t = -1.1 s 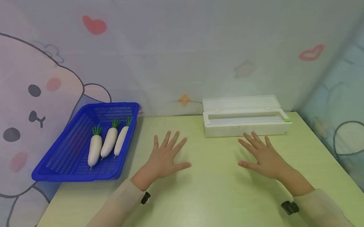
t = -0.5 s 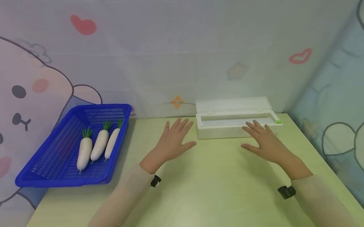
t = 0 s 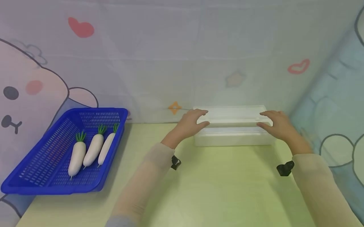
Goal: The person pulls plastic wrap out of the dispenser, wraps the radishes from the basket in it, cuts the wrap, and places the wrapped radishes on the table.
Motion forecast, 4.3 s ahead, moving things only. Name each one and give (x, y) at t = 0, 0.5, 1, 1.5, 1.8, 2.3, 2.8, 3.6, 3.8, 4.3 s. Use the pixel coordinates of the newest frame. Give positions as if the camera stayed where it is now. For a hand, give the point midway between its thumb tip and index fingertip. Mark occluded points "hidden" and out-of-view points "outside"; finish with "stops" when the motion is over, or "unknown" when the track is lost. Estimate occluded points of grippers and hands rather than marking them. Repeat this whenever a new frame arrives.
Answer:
clear plastic wrap sheet: hidden hidden hidden (236, 129) (236, 126) (236, 126) (236, 124) (238, 120) (238, 119) (240, 116)
left hand: (205, 118) (206, 126) (205, 131) (204, 127) (203, 123) (203, 118) (203, 114) (204, 105) (204, 103) (205, 99)
right hand: (252, 119) (258, 127) (260, 130) (260, 126) (260, 122) (259, 118) (262, 114) (265, 105) (267, 103) (269, 99)

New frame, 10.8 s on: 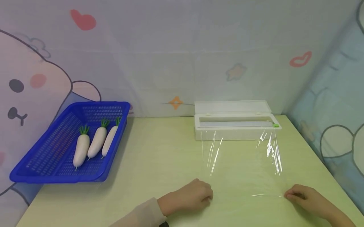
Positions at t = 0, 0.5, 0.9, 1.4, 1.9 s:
left hand: (206, 195) (177, 154) (119, 107) (109, 113) (111, 127)

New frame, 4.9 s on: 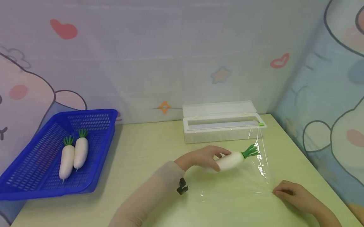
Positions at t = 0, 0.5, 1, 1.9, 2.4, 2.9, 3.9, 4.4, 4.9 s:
white radish with green leaves: (227, 162) (234, 172) (233, 174) (231, 170) stops
clear plastic wrap sheet: (230, 168) (231, 167) (231, 167) (231, 166) (231, 165) (230, 165) (230, 161) stops
left hand: (221, 159) (226, 167) (226, 169) (226, 168) (220, 162) (205, 185) (200, 178) (198, 165) (196, 164)
right hand: (268, 188) (268, 188) (268, 187) (268, 187) (269, 187) (268, 187) (270, 175) (264, 158) (257, 157)

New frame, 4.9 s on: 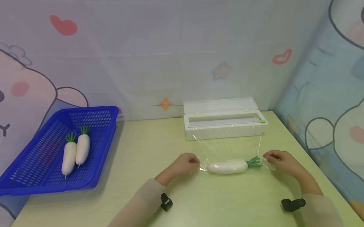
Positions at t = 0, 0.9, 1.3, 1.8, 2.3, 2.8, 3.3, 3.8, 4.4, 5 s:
white radish with green leaves: (229, 166) (229, 166) (230, 167) (227, 164) (225, 158) (225, 156) (225, 152) (224, 149) stops
clear plastic wrap sheet: (230, 156) (230, 158) (229, 157) (227, 154) (225, 151) (225, 149) (225, 145) (224, 144) (223, 142) (226, 143)
left hand: (197, 161) (200, 156) (217, 169) (214, 164) (212, 158) (210, 154) (209, 150) (207, 149) (205, 147) (215, 140)
right hand: (258, 154) (266, 149) (244, 159) (230, 160) (229, 155) (230, 151) (230, 149) (231, 145) (230, 143) (234, 137)

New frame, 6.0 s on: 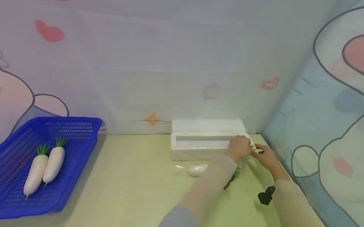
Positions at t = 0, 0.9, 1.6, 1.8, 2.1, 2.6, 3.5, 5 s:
left hand: (245, 144) (245, 147) (222, 145) (203, 145) (181, 144) (175, 143) (181, 146) (180, 151)

